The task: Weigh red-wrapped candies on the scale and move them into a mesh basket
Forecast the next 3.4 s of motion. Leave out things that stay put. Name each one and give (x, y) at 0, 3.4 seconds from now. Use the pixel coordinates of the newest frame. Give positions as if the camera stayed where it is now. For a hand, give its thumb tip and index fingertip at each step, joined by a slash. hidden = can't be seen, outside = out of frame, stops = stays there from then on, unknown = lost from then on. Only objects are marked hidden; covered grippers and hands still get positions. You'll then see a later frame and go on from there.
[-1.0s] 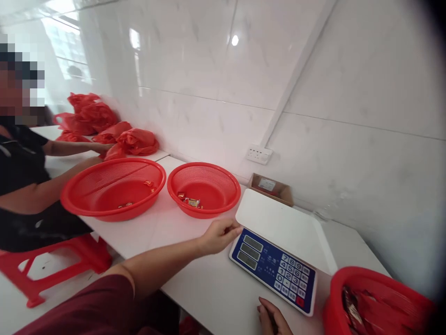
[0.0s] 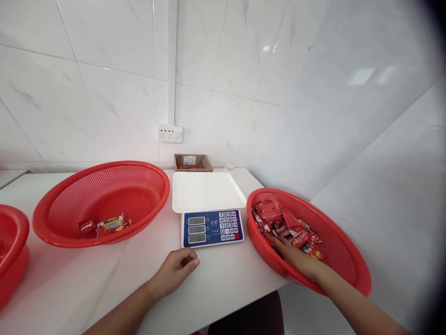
right hand: (277, 254)/(266, 237) (191, 242)/(175, 238)

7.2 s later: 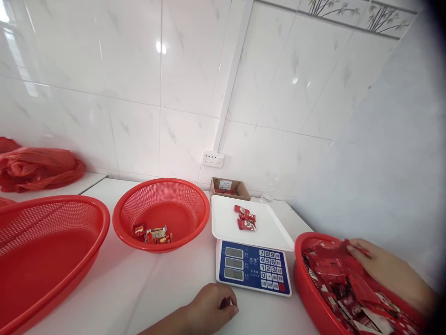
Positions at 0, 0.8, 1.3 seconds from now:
bunch of small red-wrapped candies: (245, 219) (245, 219) (228, 216)
flat red candy packet: (339, 249) (261, 226) (267, 222)
right hand: (347, 244)/(342, 248) (241, 201)/(242, 199) (231, 215)/(225, 210)

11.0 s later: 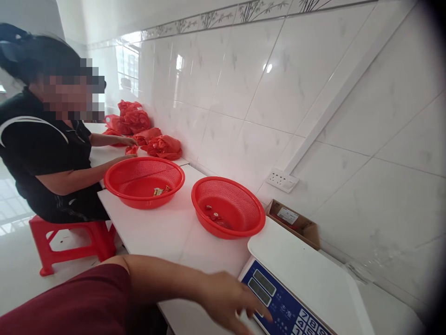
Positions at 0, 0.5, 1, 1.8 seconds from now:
left hand: (252, 331)/(269, 313) (259, 334)/(262, 328) (251, 277)/(259, 280) (229, 229)/(229, 228)

